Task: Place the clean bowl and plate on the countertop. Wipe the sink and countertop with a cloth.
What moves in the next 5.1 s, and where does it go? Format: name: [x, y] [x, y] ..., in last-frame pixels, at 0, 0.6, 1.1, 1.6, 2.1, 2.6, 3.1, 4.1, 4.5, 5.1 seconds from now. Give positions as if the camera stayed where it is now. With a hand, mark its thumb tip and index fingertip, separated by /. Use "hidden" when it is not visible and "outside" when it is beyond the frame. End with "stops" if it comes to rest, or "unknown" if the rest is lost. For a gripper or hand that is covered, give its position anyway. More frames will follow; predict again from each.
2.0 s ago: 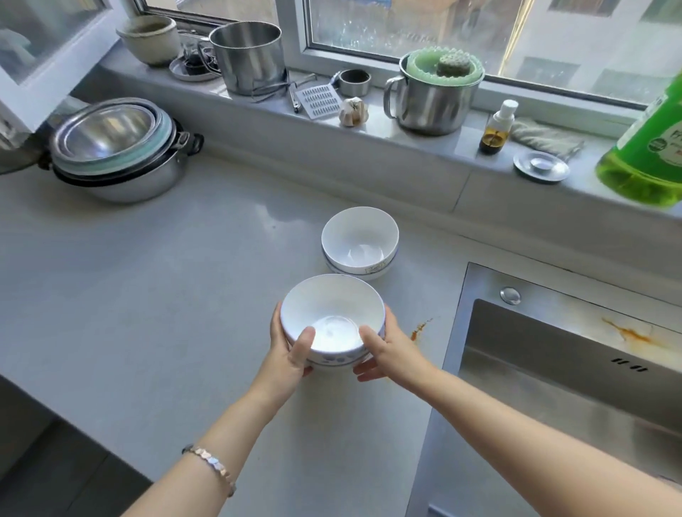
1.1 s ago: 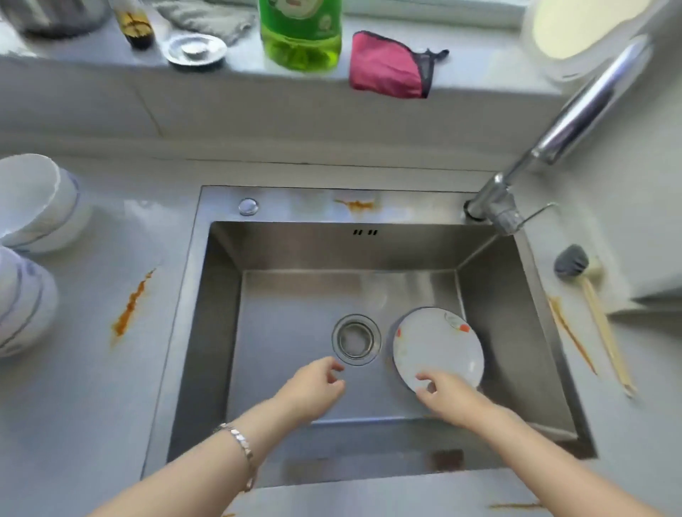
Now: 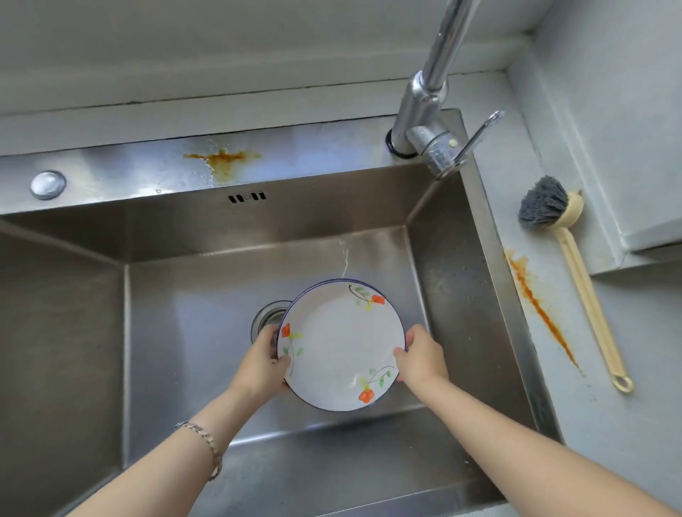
stack of white plates with orange flowers: [341, 345] [112, 351] hidden hidden outside outside outside outside stops
long-handled dish brush: [580, 275] [580, 275] [580, 275] [580, 275] [580, 275] [580, 275] [580, 275] [580, 275] [569, 267] outside
left hand: [282, 357]/[291, 332] [39, 367]/[4, 287] outside outside outside outside outside [143, 426]/[183, 394] [386, 342]/[400, 334] [367, 343]/[390, 331]
right hand: [402, 350]/[403, 349] [307, 328]/[310, 351] [167, 332]/[157, 370] [194, 353]/[147, 432] [218, 353]/[209, 379] outside outside [349, 415]/[353, 396] [601, 300]/[570, 270] outside

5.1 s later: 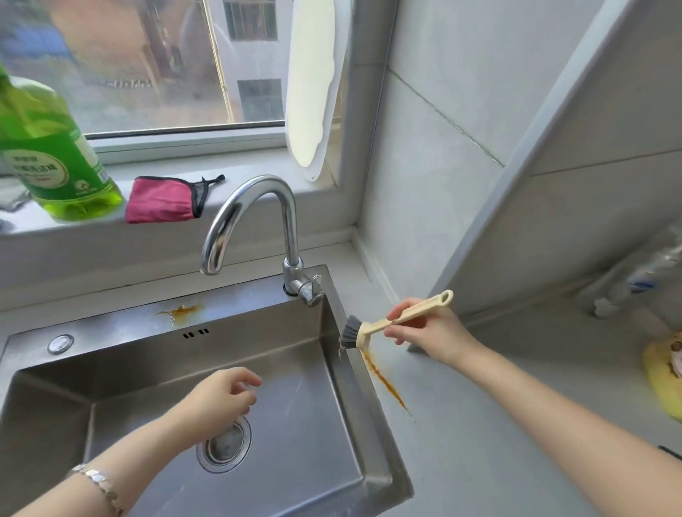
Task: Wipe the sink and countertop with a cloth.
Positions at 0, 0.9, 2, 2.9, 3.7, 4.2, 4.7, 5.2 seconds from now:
long-handled dish brush: [394, 319] outside outside hidden hidden hidden hidden hidden
pink cloth with black trim: [166, 199] [166, 199] [166, 199] [166, 199] [161, 209] [102, 272] [117, 312] [191, 300]
left hand: [249, 398]/[262, 389] outside/[251, 9] [204, 50]/[232, 63] [30, 354]/[60, 354] [66, 328]/[89, 323] [33, 364]/[55, 344] [37, 363]/[56, 332] [124, 338]/[136, 323]
right hand: [384, 332]/[385, 326] outside outside [147, 269]/[151, 257] [157, 217]/[160, 204] [93, 275]/[103, 270] [94, 329]/[98, 320] [201, 309]/[191, 299]

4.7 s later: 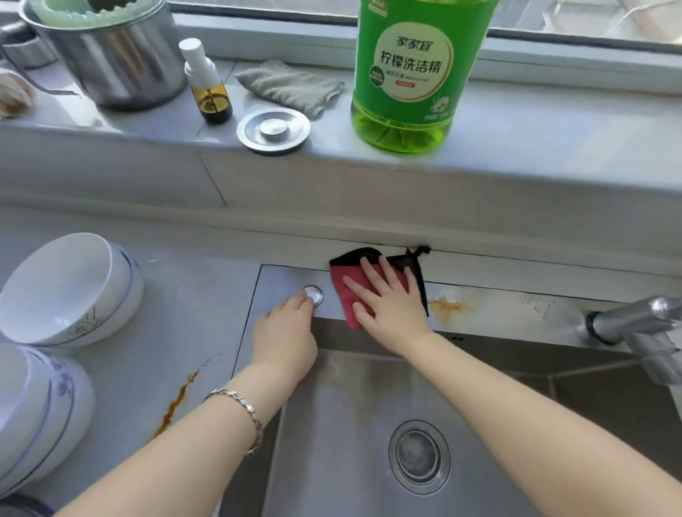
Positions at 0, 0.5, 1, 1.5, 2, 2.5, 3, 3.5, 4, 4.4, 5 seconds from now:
pink cloth with black trim: [375, 284] [462, 302] [543, 285] [570, 362] [596, 402] [605, 286] [652, 369] outside outside outside outside
left hand: [297, 321]/[312, 286] [404, 338]/[392, 305] [409, 346]/[396, 331] [429, 339]/[424, 311] [518, 375]/[513, 331] [578, 369]/[565, 322] [570, 374]/[562, 328] outside/[566, 493] outside outside outside
right hand: [354, 300]/[344, 280] [484, 324]/[466, 301] [537, 289]/[543, 266] [606, 403]/[587, 349] [651, 431]/[622, 398] [633, 309]/[611, 282] outside/[648, 363] outside outside outside outside

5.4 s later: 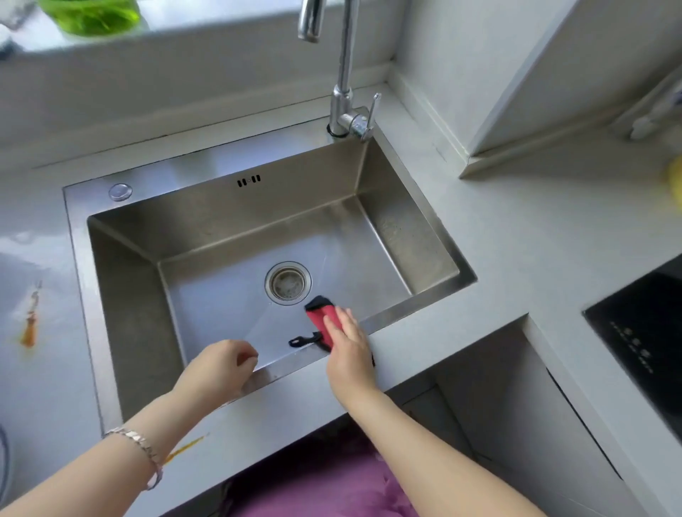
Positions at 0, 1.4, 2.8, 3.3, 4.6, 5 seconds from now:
pink cloth with black trim: [324, 321] [490, 285] [305, 390] [155, 446] [83, 330] [69, 330]
left hand: [252, 355]/[260, 357] [355, 325]/[350, 329] [92, 494]/[90, 469] outside [117, 467]/[92, 442] [115, 391]/[76, 406]
right hand: [342, 341]/[326, 310] [472, 293]/[473, 279] [302, 441]/[277, 426] [127, 497]/[114, 479] [54, 367]/[62, 339] [43, 384]/[57, 381]

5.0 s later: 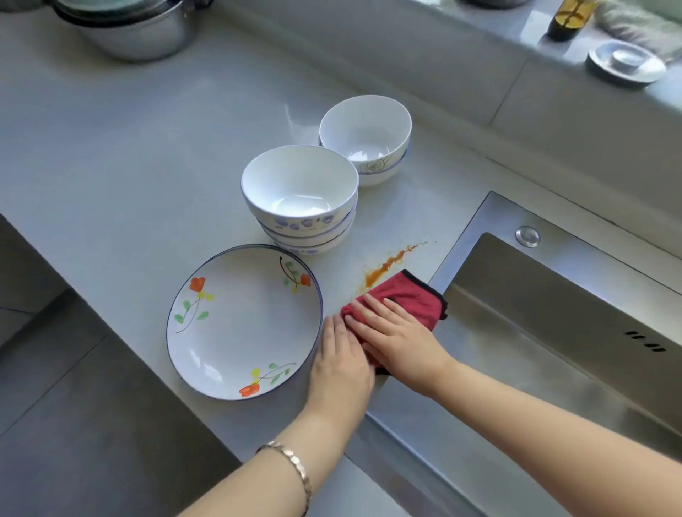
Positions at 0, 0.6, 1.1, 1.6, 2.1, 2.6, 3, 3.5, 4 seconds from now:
pink cloth with black trim: [400, 307] [447, 244] [454, 221] [455, 168] [586, 270] outside outside outside outside
left hand: [366, 373]/[337, 346] [367, 353]/[352, 315] [389, 268]/[373, 246] [387, 265]/[370, 241] [390, 264]/[370, 243] [568, 268]/[562, 261] outside outside outside
right hand: [358, 330]/[350, 320] [408, 239]/[409, 226] [414, 228]/[407, 223] [421, 168]/[416, 151] [554, 257]/[554, 251] outside outside outside outside

